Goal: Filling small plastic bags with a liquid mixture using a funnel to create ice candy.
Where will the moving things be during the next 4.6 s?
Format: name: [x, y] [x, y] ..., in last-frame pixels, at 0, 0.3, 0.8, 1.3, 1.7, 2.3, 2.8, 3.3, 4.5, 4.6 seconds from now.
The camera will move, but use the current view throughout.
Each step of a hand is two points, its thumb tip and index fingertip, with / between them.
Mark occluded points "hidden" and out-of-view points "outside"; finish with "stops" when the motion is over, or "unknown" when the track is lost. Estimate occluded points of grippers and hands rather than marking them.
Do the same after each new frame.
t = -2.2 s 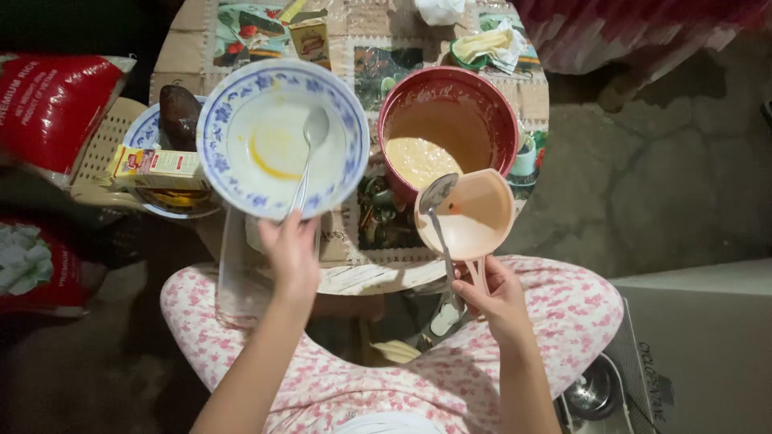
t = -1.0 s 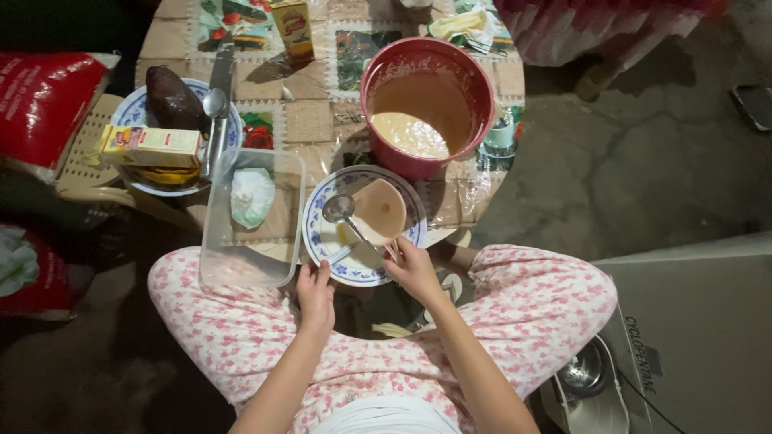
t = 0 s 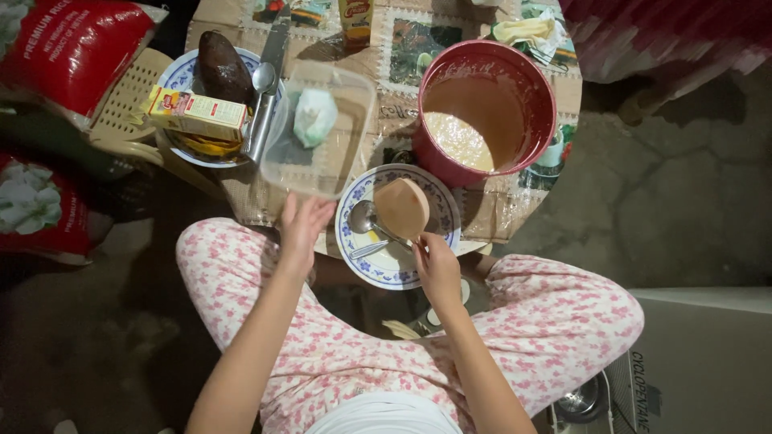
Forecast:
clear rectangular plastic container: [317, 130] [343, 118] stops
white plastic bag with green contents: [314, 117] [314, 117] [314, 117] [331, 105] [320, 210] [307, 204] [326, 176] [485, 213] stops
left hand: [310, 194]/[307, 186] [320, 202]/[315, 191] [319, 181]/[319, 171] [322, 119]/[324, 115] [311, 233]/[305, 220] [313, 228]/[297, 204] [316, 193]/[309, 171] outside outside outside
right hand: [414, 245]/[420, 236] [410, 241]/[419, 232] [425, 234]/[433, 220] [396, 244]/[400, 232] [353, 220]/[345, 204] [336, 200]/[329, 202] [401, 127]/[389, 119] [446, 7]/[445, 10] outside outside

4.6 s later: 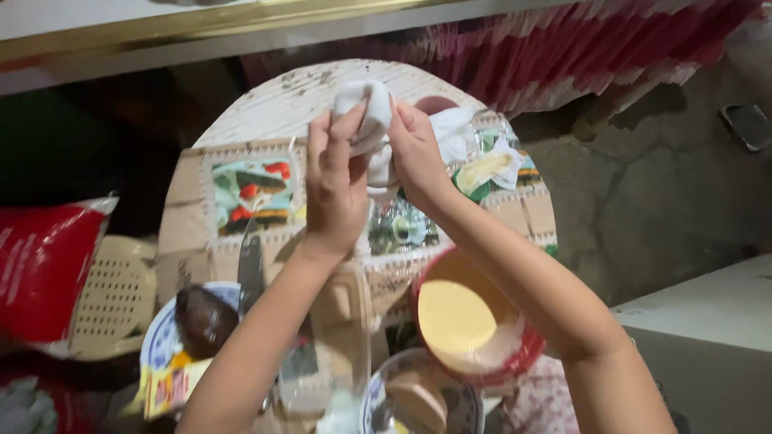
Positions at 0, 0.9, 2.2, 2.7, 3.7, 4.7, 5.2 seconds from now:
white plastic bag with green contents: [339, 417] [339, 417] [339, 417] [339, 417] [310, 428] outside outside
white cloth rag: [365, 121] outside [511, 317] [519, 340] outside stops
left hand: [365, 155]/[359, 101] outside/[297, 396] outside outside/[375, 425] [295, 418]/[290, 412] outside outside
right hand: [386, 102]/[360, 111] [366, 377]/[352, 384] [492, 309]/[505, 316] [496, 338]/[501, 322] outside outside outside

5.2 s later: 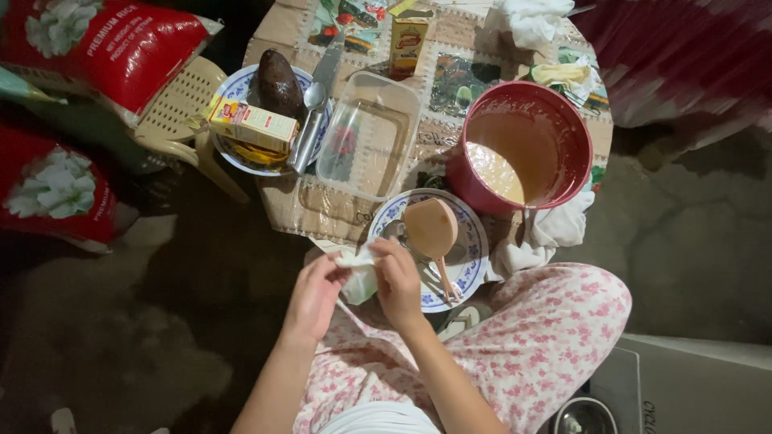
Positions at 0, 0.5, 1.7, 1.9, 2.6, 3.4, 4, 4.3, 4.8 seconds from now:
white plastic bag with green contents: [358, 274] [337, 296] [346, 250] [333, 247] [345, 269] [336, 226] [331, 231] [324, 230] [335, 220]
left hand: [328, 258]/[342, 254] [329, 273]/[315, 268] [342, 278]/[332, 248] [336, 267]/[325, 258] [344, 255]/[339, 252] [333, 238]/[322, 230] [288, 219]/[297, 219] [322, 239]/[332, 227] [337, 230]/[336, 214]
right hand: [376, 260]/[380, 263] [353, 279]/[357, 275] [350, 261]/[344, 263] [362, 266]/[362, 256] [349, 266]/[359, 259] [331, 282]/[338, 278] [370, 222]/[371, 218] [359, 236]/[367, 221] [360, 249]/[366, 228]

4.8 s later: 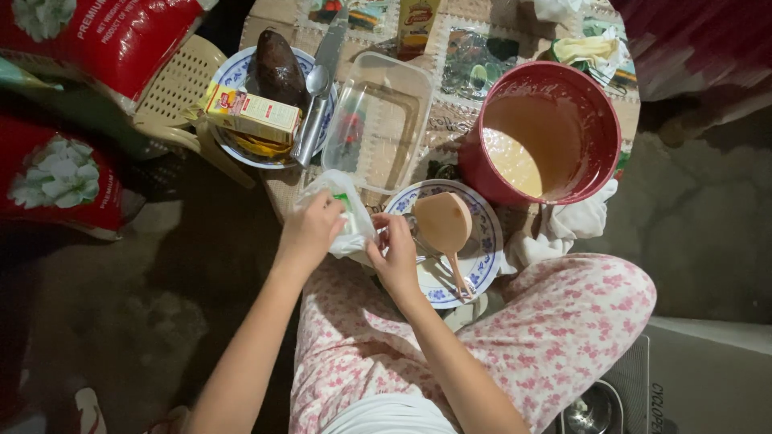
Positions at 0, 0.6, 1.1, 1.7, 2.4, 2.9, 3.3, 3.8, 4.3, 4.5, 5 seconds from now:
left hand: [344, 222]/[343, 205] [339, 207]/[338, 204] [348, 228]/[342, 204] [327, 216]/[331, 202] [338, 217]/[339, 202] [329, 192]/[321, 172] [329, 198]/[322, 193] [326, 196]/[312, 193] [312, 191]/[324, 180] [319, 204]/[332, 196] [277, 157]/[273, 149]
right hand: [368, 242]/[375, 220] [374, 231]/[381, 216] [362, 240]/[369, 218] [355, 239]/[362, 201] [366, 237]/[369, 232] [360, 246]/[362, 232] [366, 242]/[367, 224] [348, 242]/[349, 210] [349, 221]/[360, 208] [342, 215]/[351, 180] [365, 223]/[369, 221]

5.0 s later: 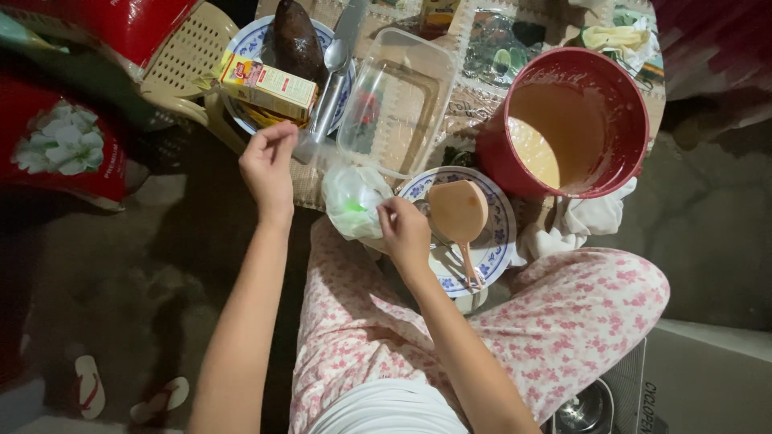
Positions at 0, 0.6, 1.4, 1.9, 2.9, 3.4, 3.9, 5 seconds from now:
white plastic bag with green contents: [357, 203] [370, 204] [358, 213] [352, 221] stops
narrow clear ice candy bag: [316, 149] [398, 182] [455, 214] [447, 247] [520, 322] [483, 291] [485, 289] [454, 299]
left hand: [293, 136]/[289, 128] [349, 195]/[356, 182] [356, 194]/[339, 170] [398, 230]/[399, 187] [512, 305]/[510, 293] [455, 233]/[455, 234] [404, 268]/[410, 260] [463, 297]/[462, 250]
right hand: [380, 210]/[384, 208] [415, 196]/[409, 193] [476, 216]/[465, 210] [507, 265]/[492, 270] [572, 337]/[580, 328] [508, 347]/[501, 342] [593, 324]/[589, 320] [458, 308]/[485, 277]

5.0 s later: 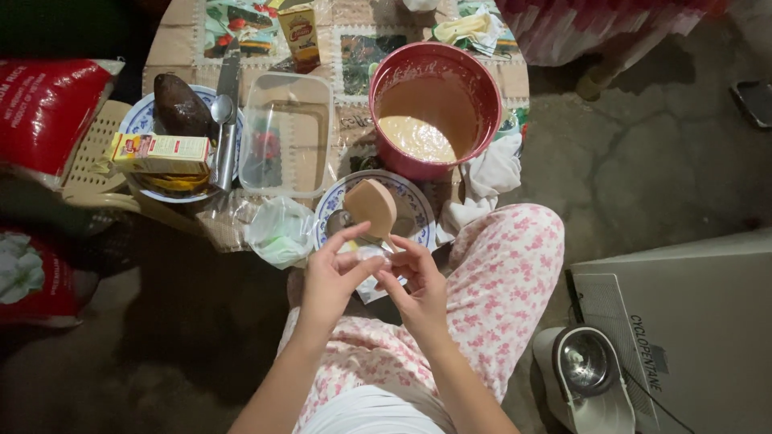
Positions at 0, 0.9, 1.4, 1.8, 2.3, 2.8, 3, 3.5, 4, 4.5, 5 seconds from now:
narrow clear ice candy bag: [373, 268] [373, 259] [373, 260] [356, 263] [385, 283] [391, 276] [385, 272] [381, 256] [350, 269] [347, 249] [339, 251]
left hand: [378, 262]/[369, 225] [364, 225]/[364, 228] [361, 227]/[364, 226] [344, 216]/[330, 211] [393, 258]/[373, 237] [382, 249]/[394, 246] [386, 247]/[387, 245] [356, 215]/[352, 212] [327, 223]/[313, 202] [335, 237]/[331, 216] [351, 249]/[329, 213]
right hand: [378, 274]/[392, 240] [380, 287]/[377, 288] [382, 287]/[376, 292] [377, 292]/[370, 300] [382, 306]/[391, 269] [395, 273]/[394, 276] [386, 279]/[388, 280] [400, 298]/[400, 301] [374, 301]/[374, 302] [377, 279]/[389, 268] [401, 230]/[406, 234]

